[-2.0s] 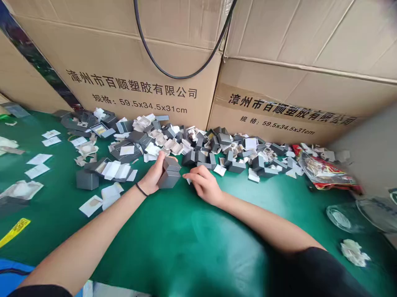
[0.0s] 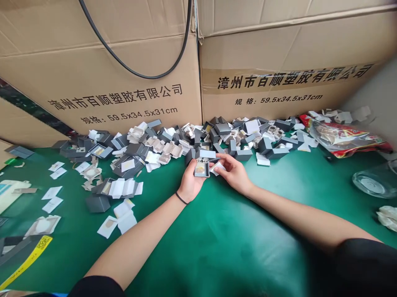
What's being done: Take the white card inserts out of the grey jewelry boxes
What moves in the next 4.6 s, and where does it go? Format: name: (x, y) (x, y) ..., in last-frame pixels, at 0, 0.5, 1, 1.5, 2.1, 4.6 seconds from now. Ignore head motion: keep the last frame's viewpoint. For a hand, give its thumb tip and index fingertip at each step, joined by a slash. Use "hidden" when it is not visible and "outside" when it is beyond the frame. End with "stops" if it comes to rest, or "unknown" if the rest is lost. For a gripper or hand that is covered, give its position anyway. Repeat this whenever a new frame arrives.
grey hinged jewelry box: (203, 166) (211, 169) (216, 164) (218, 165) (217, 164) (207, 165)
folded white card insert: (218, 167) (217, 170) (221, 167) (221, 172) (218, 173) (207, 165)
left hand: (196, 158)/(206, 158) (206, 163)/(207, 160) (212, 165)/(213, 162) (208, 168)/(218, 163) (224, 177)/(217, 162) (212, 171)/(210, 160)
right hand: (216, 168)/(214, 156) (217, 169)/(216, 168) (216, 170)/(216, 169) (215, 171)/(214, 173) (218, 171)/(213, 171) unknown

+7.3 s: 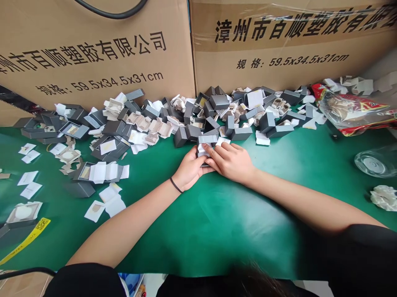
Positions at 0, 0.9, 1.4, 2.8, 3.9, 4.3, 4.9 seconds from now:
left hand: (212, 156)/(211, 146) (210, 154)/(210, 148) (210, 156)/(210, 147) (211, 159)/(211, 146) (208, 157)/(208, 145) (201, 149)/(205, 143) (198, 145)/(207, 142)
right hand: (208, 161)/(205, 146) (207, 162)/(205, 147) (207, 162)/(205, 148) (207, 161)/(205, 146) (208, 158)/(206, 145) (221, 143)/(220, 139) (221, 137)/(214, 133)

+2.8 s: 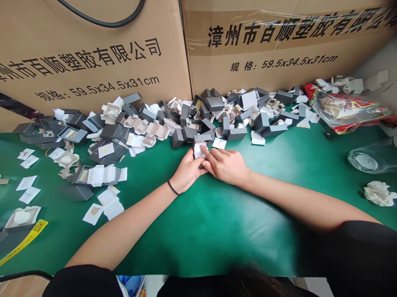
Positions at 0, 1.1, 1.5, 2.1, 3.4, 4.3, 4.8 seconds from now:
grey hinged jewelry box: (202, 148) (199, 149) (196, 151) (198, 153) (206, 153) (208, 155) (204, 154)
folded white card insert: (199, 150) (199, 151) (195, 148) (197, 151) (204, 156) (206, 157) (204, 154)
flat white card pad: (219, 144) (219, 144) (217, 143) (214, 143) (208, 150) (205, 148) (199, 144)
left hand: (207, 160)/(206, 148) (204, 158)/(204, 146) (197, 151)/(201, 144) (194, 147)/(203, 144) (201, 149)/(203, 145) (206, 153)/(206, 145) (203, 152)/(205, 141)
right hand: (203, 162)/(201, 147) (204, 159)/(203, 146) (217, 144)/(216, 140) (216, 138)/(210, 135) (217, 152)/(209, 149) (215, 148)/(206, 144) (214, 150)/(201, 140)

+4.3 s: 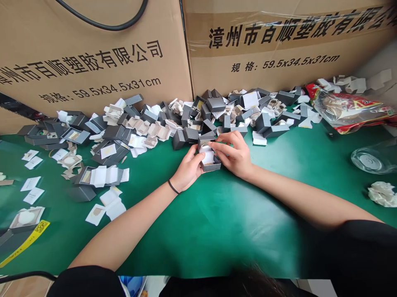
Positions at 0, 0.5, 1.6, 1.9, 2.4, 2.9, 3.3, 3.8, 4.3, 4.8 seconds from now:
grey hinged jewelry box: (210, 156) (205, 155) (145, 148) (143, 143) (143, 143) (161, 161) (176, 164) (166, 159) stops
folded white card insert: (208, 158) (205, 154) (149, 150) (145, 142) (145, 142) (164, 163) (177, 167) (167, 161) (171, 162) (171, 160)
flat white card pad: (207, 148) (200, 145) (137, 141) (137, 137) (135, 137) (153, 151) (174, 155) (164, 151) (170, 152) (170, 151)
white cushion insert with flaps: hidden hidden hidden hidden hidden (168, 129) (192, 149) (183, 143) stops
left hand: (208, 153)/(207, 145) (204, 153)/(206, 141) (127, 141)/(142, 146) (131, 137)/(146, 137) (127, 138)/(141, 138) (143, 147)/(152, 134) (170, 151)/(182, 150) (157, 145)/(168, 143) (166, 145)/(175, 145) (166, 145)/(176, 144)
right hand: (217, 148)/(208, 145) (215, 150)/(202, 140) (166, 172)/(162, 164) (164, 149)/(157, 137) (164, 138)/(161, 138) (177, 124)/(172, 121) (190, 146)/(187, 139) (187, 154)/(184, 136) stops

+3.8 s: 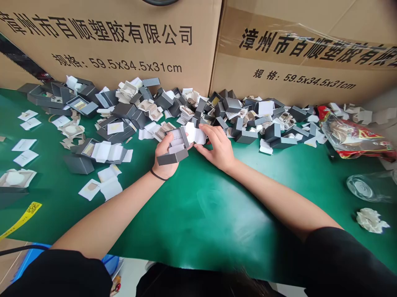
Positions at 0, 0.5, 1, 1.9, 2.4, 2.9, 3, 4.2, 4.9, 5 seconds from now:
grey hinged jewelry box: (176, 147) (177, 149) (177, 147) (185, 150) (186, 151) (185, 146) (183, 144) (187, 144) stops
folded white card insert: (176, 148) (179, 150) (179, 148) (186, 153) (187, 155) hidden hidden hidden hidden hidden
white cushion insert with flaps: (195, 134) (197, 136) (195, 137) (201, 133) (194, 141) (194, 136) (193, 138) (189, 142) stops
left hand: (170, 131)/(180, 131) (178, 133)/(187, 135) (177, 133)/(188, 133) (189, 141)/(183, 140) (189, 146)/(190, 135) (193, 148)/(186, 135) (193, 150)/(184, 134) (188, 152)/(186, 127) stops
right hand: (196, 146)/(198, 128) (196, 147)/(196, 126) (197, 148)/(196, 128) (200, 142)/(201, 127) (194, 151)/(193, 133) (195, 147)/(194, 130) (194, 148)/(194, 131) (191, 154)/(189, 137) (191, 155)/(191, 149) (191, 156)/(189, 149)

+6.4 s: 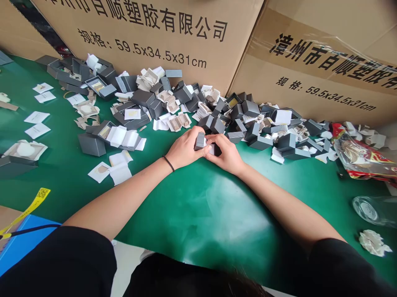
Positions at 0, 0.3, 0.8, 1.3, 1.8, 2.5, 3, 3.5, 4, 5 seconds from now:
grey hinged jewelry box: (206, 144) (206, 143) (205, 144) (209, 138) (205, 143) (217, 131) stops
white cushion insert with flaps: (209, 147) (209, 145) (209, 148) (213, 144) (203, 142) (215, 135) stops
left hand: (210, 148)/(204, 135) (212, 151)/(204, 132) (211, 151)/(208, 132) (210, 148)/(207, 126) (205, 130)/(202, 128) (214, 140)/(209, 128) (211, 139)/(207, 128) stops
right hand: (205, 153)/(207, 146) (208, 152)/(207, 145) (206, 153)/(202, 147) (209, 148)/(209, 142) (203, 147)/(205, 143) (215, 139)/(220, 135) (215, 138)/(216, 135) (214, 141)/(212, 137) (213, 139)/(213, 132) (214, 139)/(215, 132)

